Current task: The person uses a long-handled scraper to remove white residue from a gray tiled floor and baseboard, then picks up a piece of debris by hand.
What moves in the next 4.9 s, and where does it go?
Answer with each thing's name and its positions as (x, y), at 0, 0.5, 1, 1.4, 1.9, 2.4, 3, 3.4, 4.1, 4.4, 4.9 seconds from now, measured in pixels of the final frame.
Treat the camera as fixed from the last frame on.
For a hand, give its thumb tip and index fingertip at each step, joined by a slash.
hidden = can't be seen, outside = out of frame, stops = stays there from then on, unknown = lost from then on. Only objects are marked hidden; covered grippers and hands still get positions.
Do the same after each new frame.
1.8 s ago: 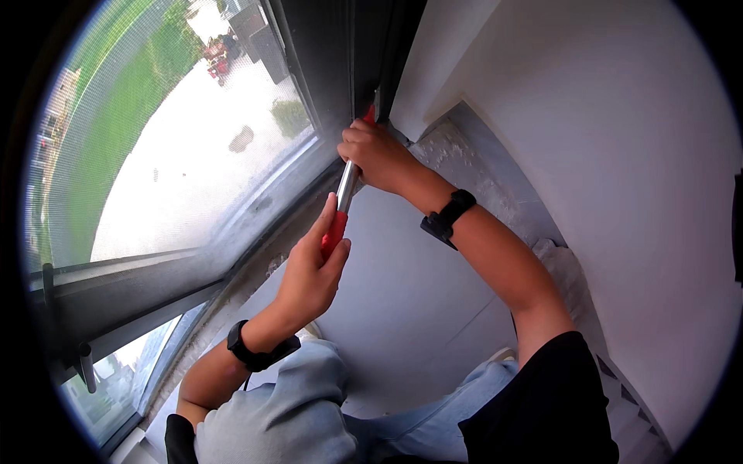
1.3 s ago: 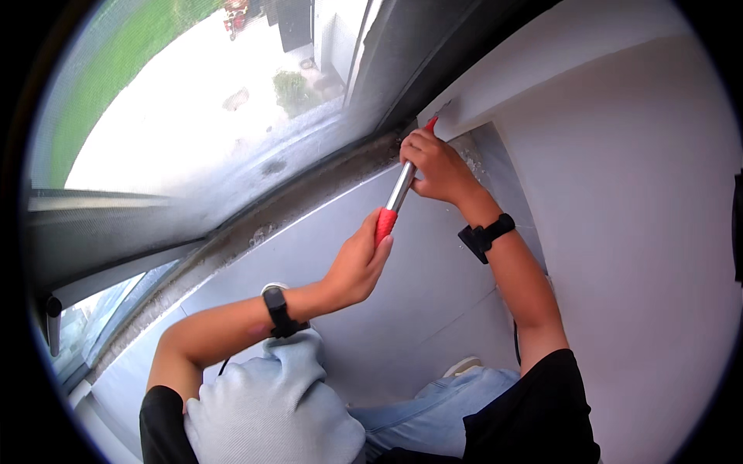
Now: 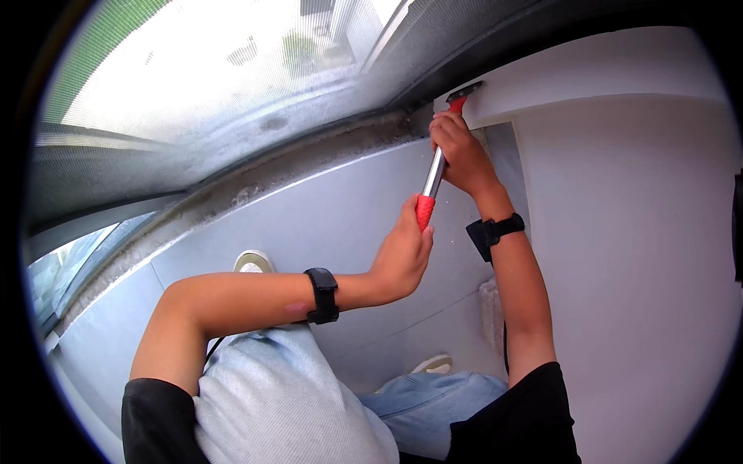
red-handled metal scraper: (434, 174) (430, 177) (423, 175) (394, 211) (393, 314) (420, 332) stops
gray concrete block: (491, 313) (491, 313) (491, 313) (491, 313) (491, 313) (491, 313) (501, 300) (479, 309) (414, 280) (408, 275) (388, 238)
left hand: (429, 224)/(418, 196) (424, 226)/(415, 199) (420, 218)/(409, 193) (382, 252)/(375, 226) (322, 298)/(341, 290) (384, 305)/(396, 288) (500, 285)/(464, 266) (474, 298)/(435, 287) (350, 291)/(327, 299) (360, 291)/(341, 300) (338, 235)/(304, 241)
right hand: (439, 147)/(440, 141) (435, 153)/(436, 147) (430, 149)/(430, 142) (411, 183)/(408, 181) (385, 311)/(383, 305) (475, 356)/(476, 353) (497, 319)/(489, 309) (487, 325)/(477, 319) (454, 253)/(433, 252) (449, 218)/(426, 214) (442, 215)/(427, 213)

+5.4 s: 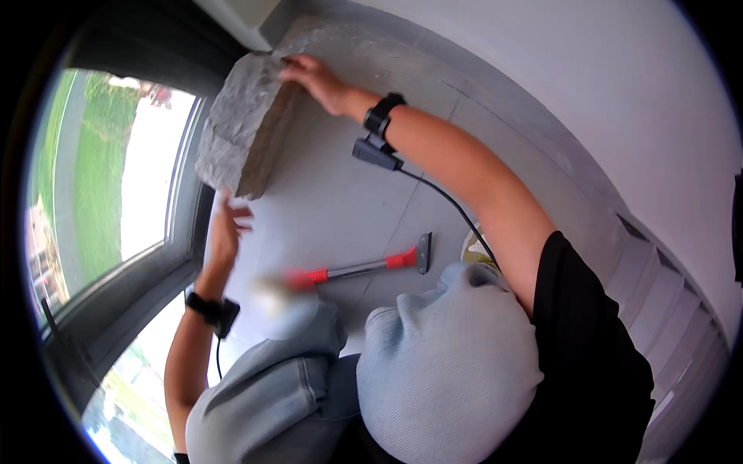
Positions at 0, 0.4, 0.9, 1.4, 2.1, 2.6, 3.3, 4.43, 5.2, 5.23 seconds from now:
red-handled metal scraper: (352, 270) (346, 274) (358, 179) (336, 129) (382, 129) (296, 83) (353, 144) (436, 149) (445, 148) (446, 148)
left hand: (237, 203)/(249, 212) (317, 288)/(321, 277) (338, 212)/(337, 196) (348, 132)/(313, 149) (386, 120)/(353, 128) (287, 78)/(256, 91) (328, 125)/(303, 161) (390, 127)/(405, 165) (393, 123)/(410, 159) (392, 123)/(409, 160)
right hand: (280, 81)/(284, 65) (357, 275)/(345, 251) (389, 174)/(387, 165) (369, 120)/(378, 107) (413, 104)/(417, 103) (314, 69)/(317, 60) (359, 117)/(355, 104) (415, 109)/(415, 105) stops

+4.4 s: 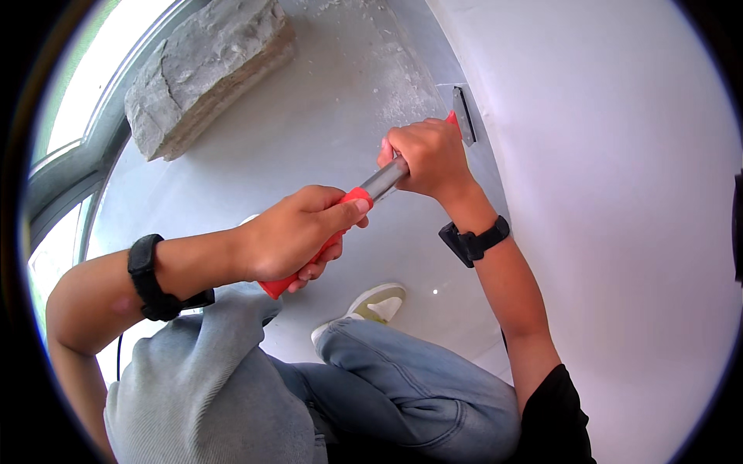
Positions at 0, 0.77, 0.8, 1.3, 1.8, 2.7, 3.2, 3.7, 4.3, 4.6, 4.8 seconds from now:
red-handled metal scraper: (381, 183) (386, 185) (386, 185) (386, 177) (382, 177) (382, 161) (360, 147) (315, 129) (332, 142) (345, 162) (353, 172)
left hand: (366, 200)/(354, 233) (372, 201)/(363, 236) (372, 201)/(362, 237) (370, 193)/(360, 231) (369, 193)/(359, 227) (374, 167)/(364, 204) (337, 174)/(324, 197) (265, 159)/(266, 130) (296, 186)/(268, 189) (300, 206)/(287, 189) (332, 202)/(307, 216)
right hand: (394, 155)/(399, 157) (393, 152)/(402, 157) (393, 152)/(402, 156) (391, 143)/(403, 148) (390, 139)/(407, 148) (392, 142)/(391, 139) (369, 131)/(376, 125) (351, 121)/(347, 114) (354, 126)/(359, 118) (365, 142)/(368, 136) (380, 153)/(376, 147)

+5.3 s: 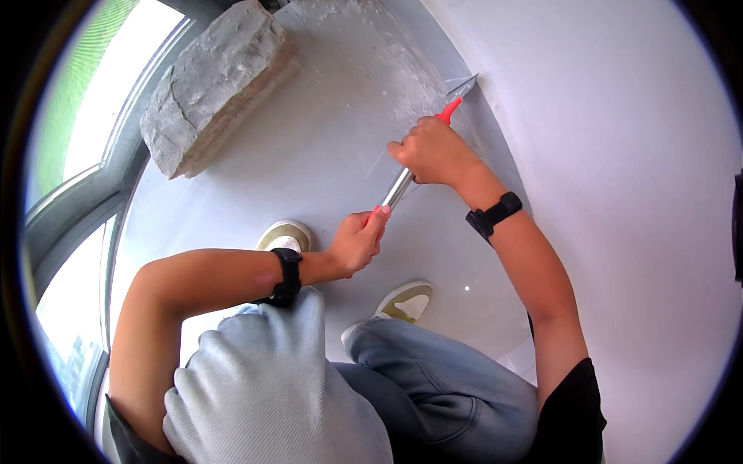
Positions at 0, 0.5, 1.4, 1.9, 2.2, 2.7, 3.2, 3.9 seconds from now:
red-handled metal scraper: (402, 183) (400, 188) (358, 137) (368, 147) (371, 152) (368, 152) (370, 150) (369, 156)
left hand: (387, 205)/(374, 237) (386, 209)/(374, 240) (329, 168)/(312, 158) (338, 177)/(321, 168) (340, 183)/(325, 174) (338, 178)/(321, 170) (340, 178)/(322, 170) (341, 184)/(322, 177)
right hand: (417, 159)/(414, 157) (416, 159)/(416, 162) (386, 119)/(385, 124) (395, 123)/(397, 131) (400, 129)/(402, 139) (397, 129)/(399, 139) (398, 129)/(401, 137) (392, 126)/(403, 138)

